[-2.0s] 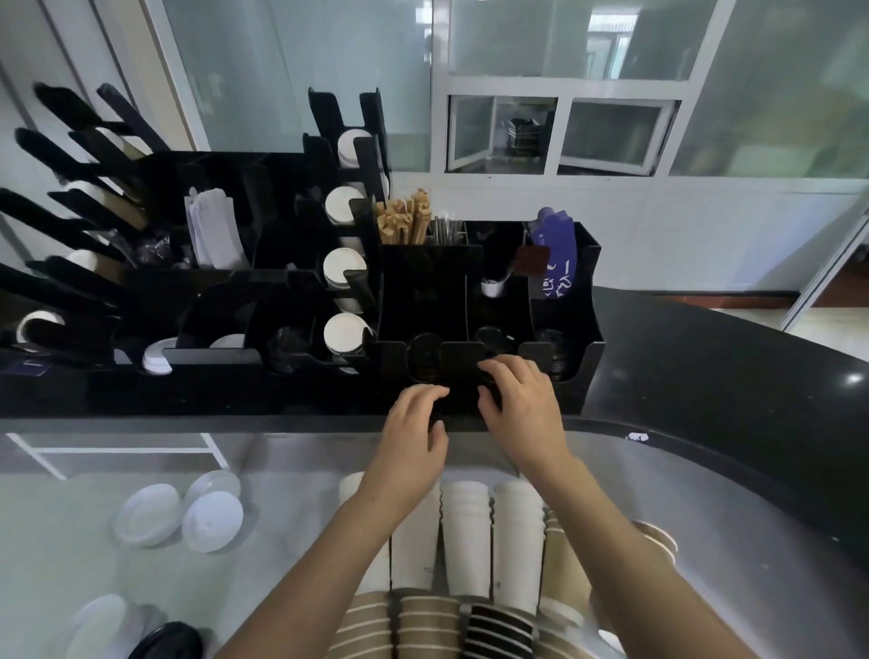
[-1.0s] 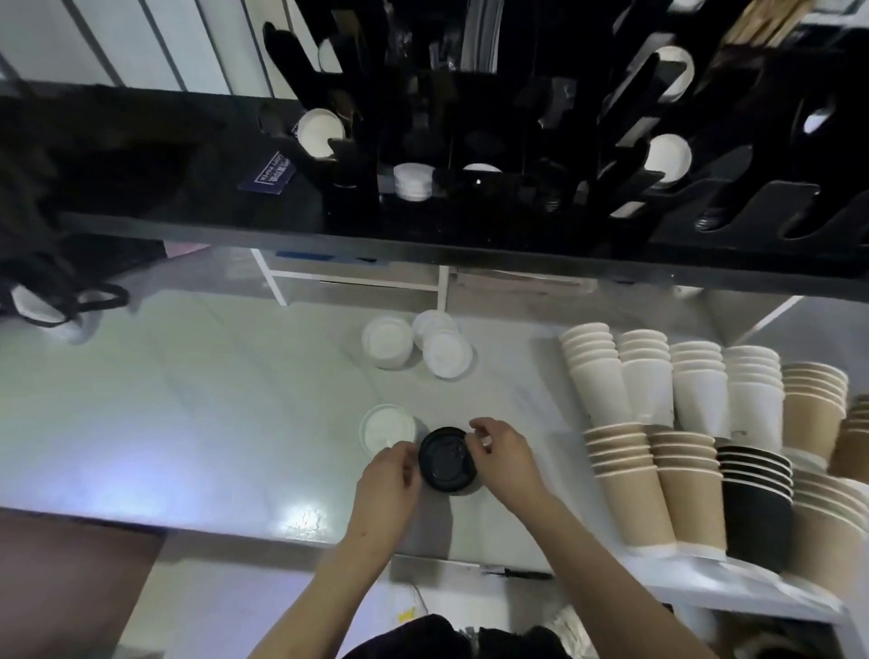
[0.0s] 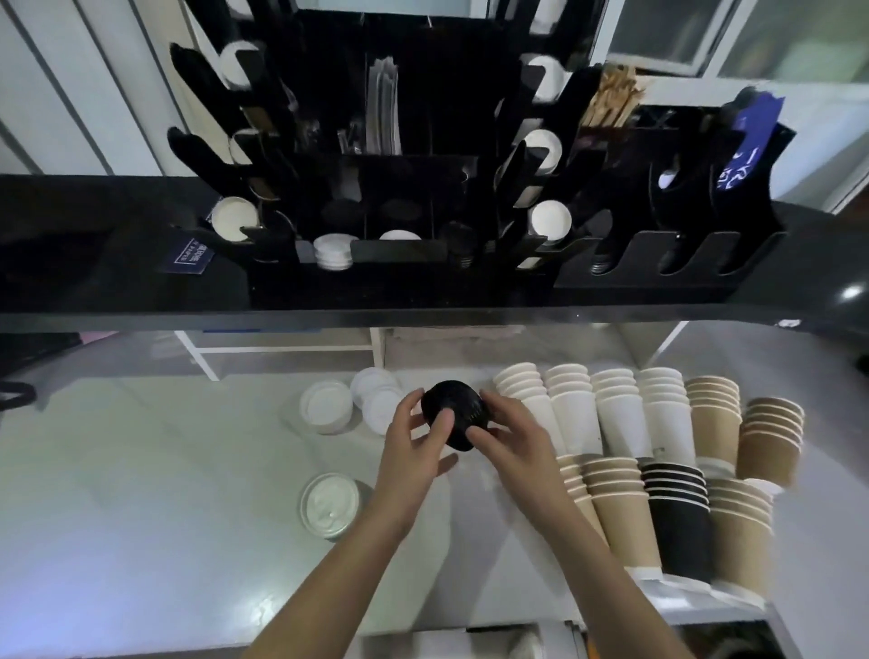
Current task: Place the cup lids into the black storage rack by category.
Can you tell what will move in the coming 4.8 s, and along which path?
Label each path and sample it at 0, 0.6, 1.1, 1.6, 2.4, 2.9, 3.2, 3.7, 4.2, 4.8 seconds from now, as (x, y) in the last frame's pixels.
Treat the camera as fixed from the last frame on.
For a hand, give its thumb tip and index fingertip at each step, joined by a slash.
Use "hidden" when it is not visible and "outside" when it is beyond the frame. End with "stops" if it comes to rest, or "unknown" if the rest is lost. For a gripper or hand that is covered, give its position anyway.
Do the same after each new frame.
stack of black cup lids: (454, 412) (539, 340) (630, 273) (619, 204) (594, 235) (594, 239) (595, 237) (599, 234) (603, 249) (603, 249)
left hand: (448, 411)/(428, 387) (566, 341)/(538, 309) (614, 290)/(599, 261) (585, 313)/(574, 285) (568, 319)/(564, 299) (567, 323)/(565, 304) (569, 325)/(566, 307) (571, 325)/(566, 308) (535, 342)/(538, 322) (312, 438)/(322, 422)
right hand: (473, 428)/(477, 395) (565, 370)/(575, 328) (667, 294)/(682, 262) (634, 223)/(642, 189) (607, 263)/(601, 228) (607, 275)/(605, 250) (607, 275)/(606, 247) (609, 268)/(606, 233) (603, 308)/(598, 289) (405, 422)/(398, 411)

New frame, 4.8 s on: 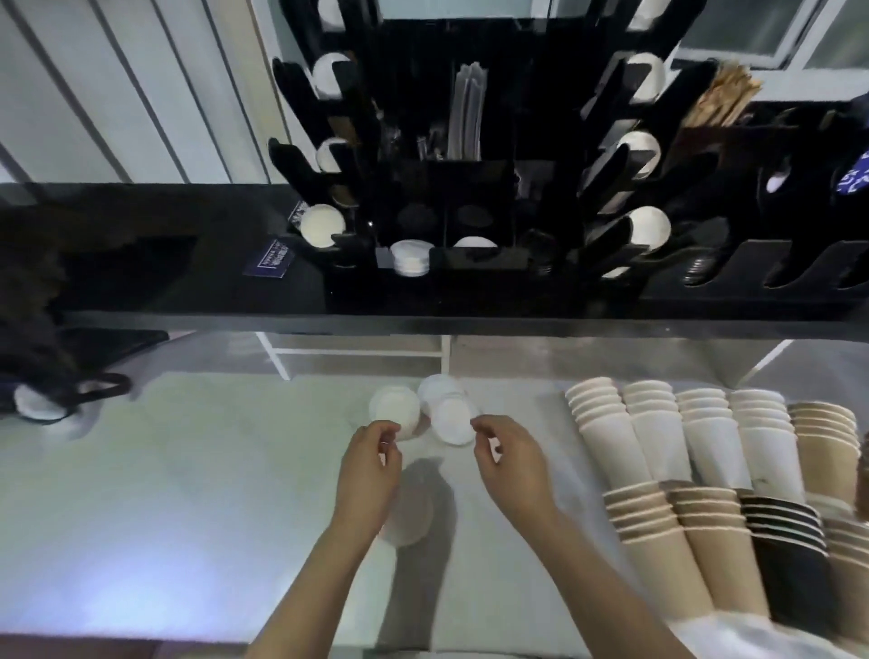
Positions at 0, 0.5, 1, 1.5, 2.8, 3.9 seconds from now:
thick stack of white cup lids: (403, 510) (400, 514) (411, 439) (440, 370) (401, 317) (481, 212)
left hand: (389, 445)/(397, 429) (369, 505)/(375, 488) (376, 439)/(394, 418) (446, 375)/(418, 344) (392, 315)/(383, 282) (443, 276)/(435, 239)
right hand: (481, 435)/(473, 423) (433, 503)/(426, 508) (437, 440)/(444, 420) (450, 406)/(468, 362) (408, 339)/(430, 334) (468, 221)/(484, 186)

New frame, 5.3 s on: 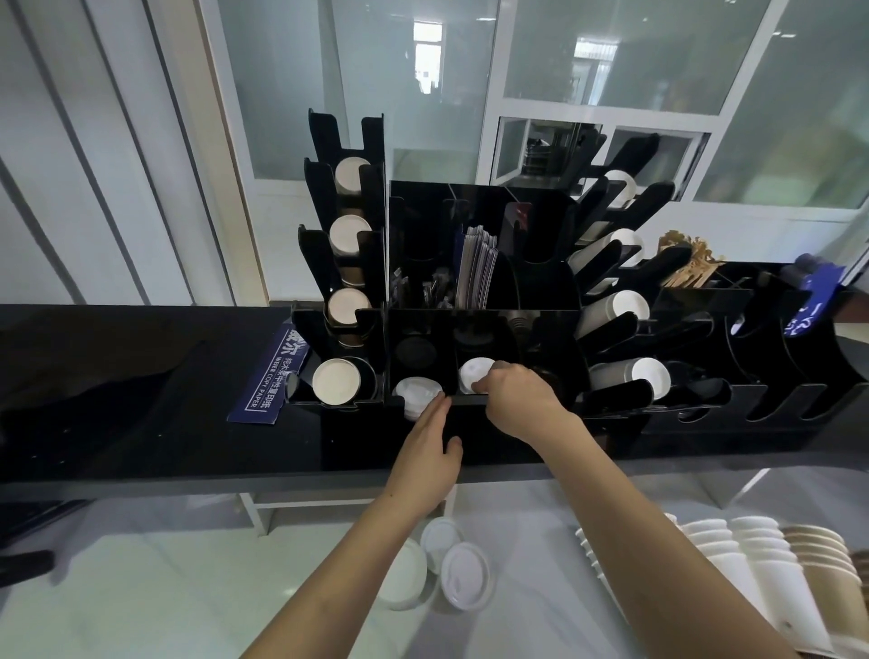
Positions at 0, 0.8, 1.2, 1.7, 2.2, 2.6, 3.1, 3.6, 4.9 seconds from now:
stack of white cup lids: (403, 573) (403, 573) (401, 572) (408, 570) (402, 571) (398, 576) (394, 602) (388, 600) (372, 550)
short stack of white cup lids: (466, 576) (466, 576) (467, 575) (462, 568) (449, 544) (447, 549) (446, 583) (445, 572) (416, 543)
small stack of white cup lids: (440, 538) (440, 538) (440, 538) (440, 538) (444, 551) (447, 561) (447, 598) (445, 591) (394, 551)
left hand: (455, 434)/(447, 392) (412, 503)/(424, 480) (385, 571)/(379, 541) (395, 567)/(391, 534) (384, 577)/(381, 537) (377, 593)/(375, 549) (406, 594)/(373, 559) (415, 613)/(377, 564) (408, 548)/(381, 503)
right hand: (501, 396)/(480, 382) (494, 468)/(478, 450) (483, 567)/(482, 538) (493, 564)/(484, 554) (479, 548)/(469, 543) (463, 561)/(462, 558) (460, 602)/(470, 587) (459, 588)/(459, 573) (404, 575)/(420, 496)

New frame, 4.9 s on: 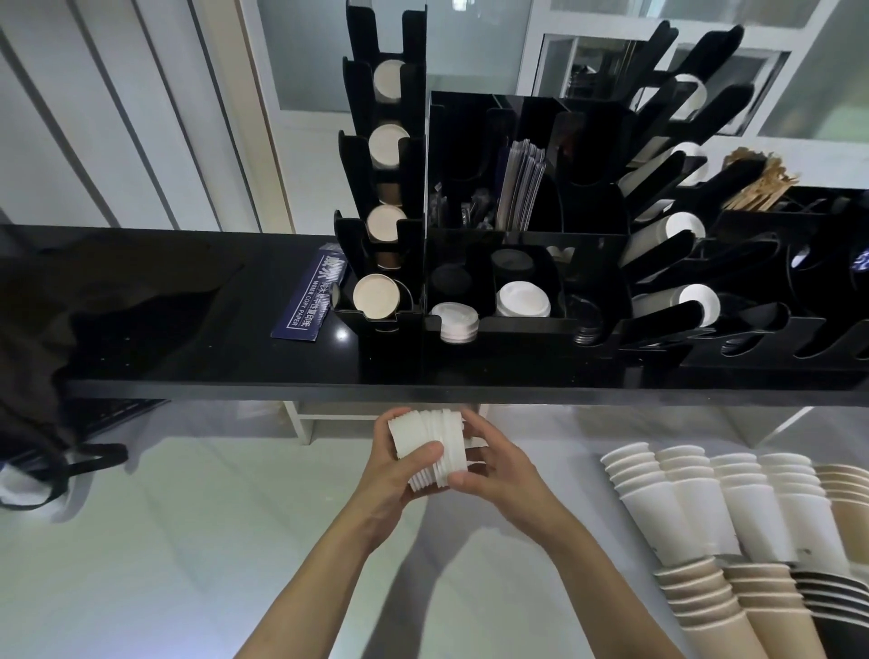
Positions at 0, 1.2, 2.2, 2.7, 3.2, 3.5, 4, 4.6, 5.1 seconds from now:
stack of white cup lids: (411, 450) (412, 390) (417, 380) (412, 380) (412, 384) (412, 385) stops
short stack of white cup lids: (454, 444) (453, 371) (456, 359) (459, 354) (458, 280) (450, 292) (447, 309) (448, 308) (452, 302)
small stack of white cup lids: (434, 447) (433, 380) (438, 368) (434, 370) (432, 372) (432, 374) stops
left hand: (447, 448)/(419, 411) (444, 382)/(409, 350) (449, 376)/(423, 338) (440, 372)/(425, 337) (437, 371)/(419, 340) (437, 373)/(418, 341) (439, 378)/(420, 346) (433, 376)/(404, 349) (448, 378)/(420, 347)
right hand: (442, 471)/(457, 406) (458, 405)/(464, 374) (448, 383)/(468, 367) (452, 376)/(469, 358) (454, 313)/(465, 270) (462, 325)/(460, 290) (462, 348)/(463, 323) (465, 326)/(454, 300) (446, 398)/(442, 341)

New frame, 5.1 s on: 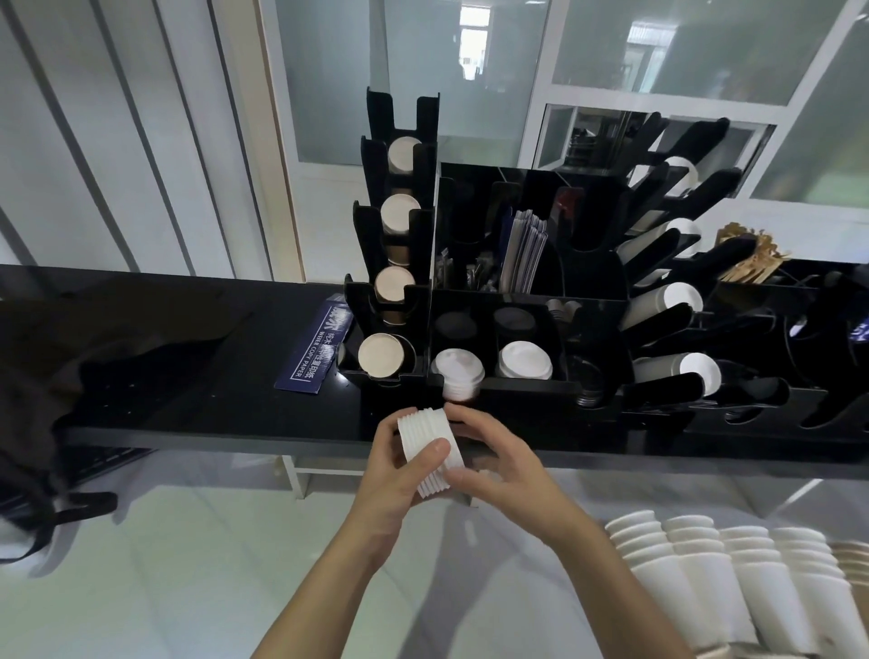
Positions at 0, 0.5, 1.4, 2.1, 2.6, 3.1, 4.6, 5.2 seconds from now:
stack of white cup lids: (420, 454) (436, 452) (418, 440) (424, 441) (428, 440) (453, 431) (518, 350) (520, 354)
small stack of white cup lids: (440, 444) (461, 448) (478, 346) (455, 356) (454, 361) (459, 357) stops
left hand: (449, 446)/(423, 410) (452, 454)/(438, 402) (429, 438)/(412, 398) (439, 438)/(417, 397) (438, 440)/(421, 401) (462, 429)/(445, 394) (475, 448)/(475, 425) (471, 449)/(474, 429)
right hand: (447, 467)/(445, 406) (446, 485)/(454, 404) (463, 376)/(485, 317) (455, 382)/(455, 344) (456, 393)/(452, 347) (473, 440)/(466, 405) (511, 363)/(524, 345) (538, 369)/(542, 385)

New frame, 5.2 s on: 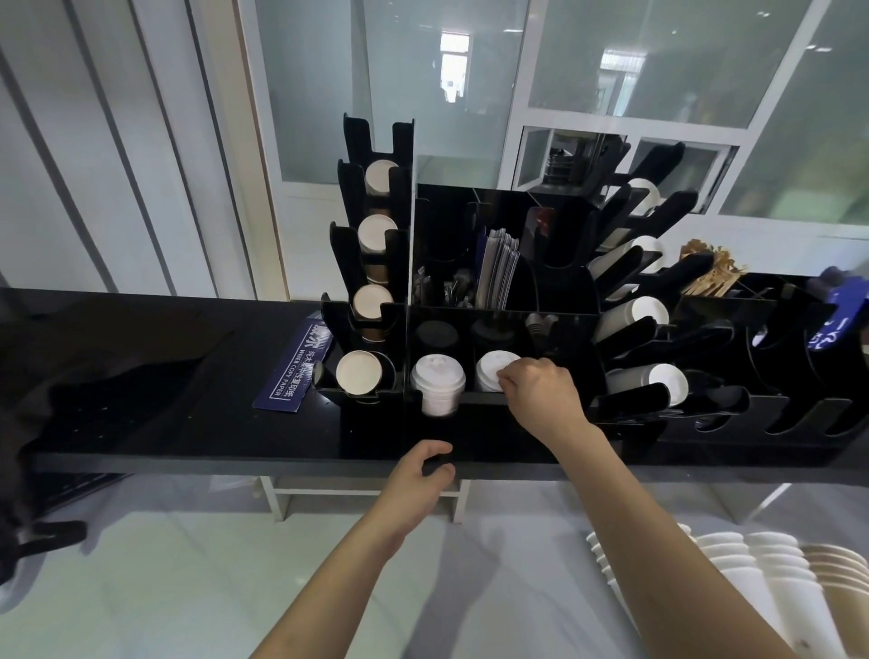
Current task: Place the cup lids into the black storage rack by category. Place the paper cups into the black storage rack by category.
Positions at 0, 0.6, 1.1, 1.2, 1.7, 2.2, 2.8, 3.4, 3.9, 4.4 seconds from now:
stack of five brown paper cups: hidden hidden outside outside outside outside outside outside (397, 578) (259, 430)
stack of four brown paper cups: hidden outside outside outside outside outside outside outside (492, 550) (397, 404)
left hand: (449, 463)/(453, 444) (446, 469)/(456, 452) (530, 585)/(540, 571) (556, 611)/(563, 597) outside/(662, 656) outside outside outside/(518, 627) (410, 574)/(394, 517) (315, 430)/(273, 363)
right hand: (514, 382)/(518, 398) (522, 408)/(516, 389) (624, 594)/(611, 578) (655, 617)/(640, 601) outside outside outside outside/(652, 639) (473, 603)/(509, 520) (361, 464)/(421, 395)

